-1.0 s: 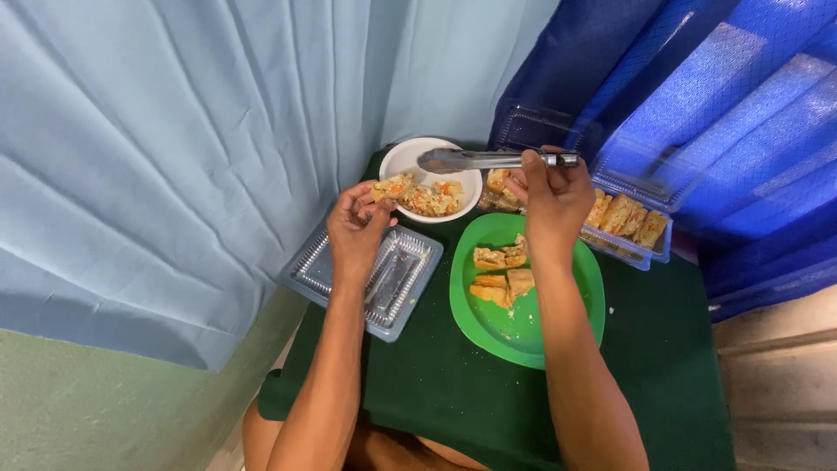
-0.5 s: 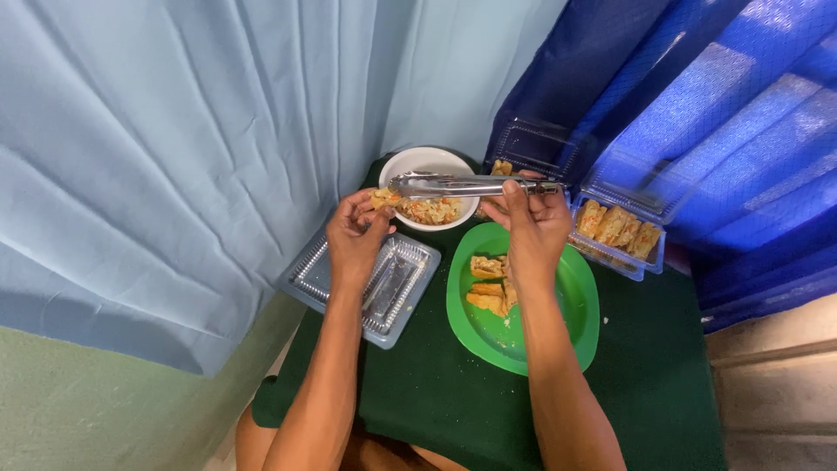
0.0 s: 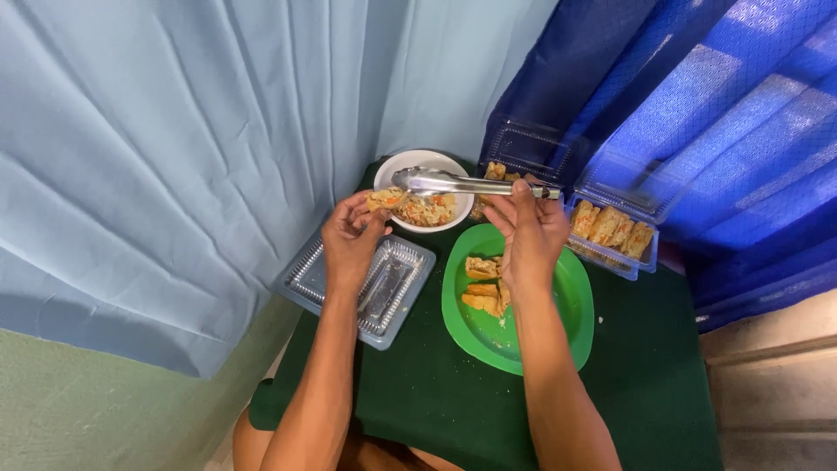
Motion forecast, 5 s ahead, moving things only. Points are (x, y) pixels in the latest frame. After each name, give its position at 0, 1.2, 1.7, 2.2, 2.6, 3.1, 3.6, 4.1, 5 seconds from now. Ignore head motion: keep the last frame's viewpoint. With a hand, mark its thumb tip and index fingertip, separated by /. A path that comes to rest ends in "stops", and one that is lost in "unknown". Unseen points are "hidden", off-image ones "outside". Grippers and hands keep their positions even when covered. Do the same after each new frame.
metal tongs: (473, 184) (470, 180) (482, 172) (476, 163) (486, 171) (473, 186) (465, 194) (468, 187) (484, 175)
right hand: (521, 183)/(524, 192) (517, 161)/(520, 174) (496, 159)/(517, 153) (480, 151)/(500, 142) (528, 160)/(534, 162) (519, 185)/(529, 182) (511, 182)/(511, 197) (505, 187)/(521, 178) (502, 172)/(522, 166)

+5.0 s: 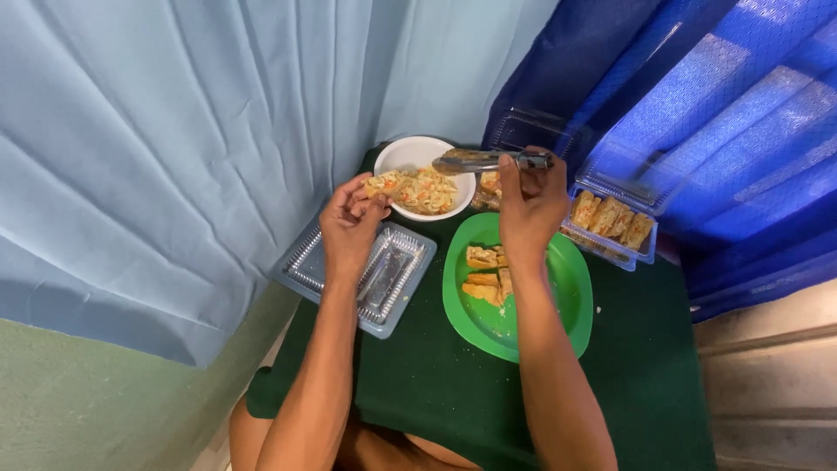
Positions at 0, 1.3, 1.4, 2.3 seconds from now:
metal tongs: (489, 161) (475, 179) (488, 177) (469, 174)
right hand: (507, 158)/(528, 153) (489, 173)/(504, 167) (510, 170)/(525, 166) (518, 171)/(528, 171)

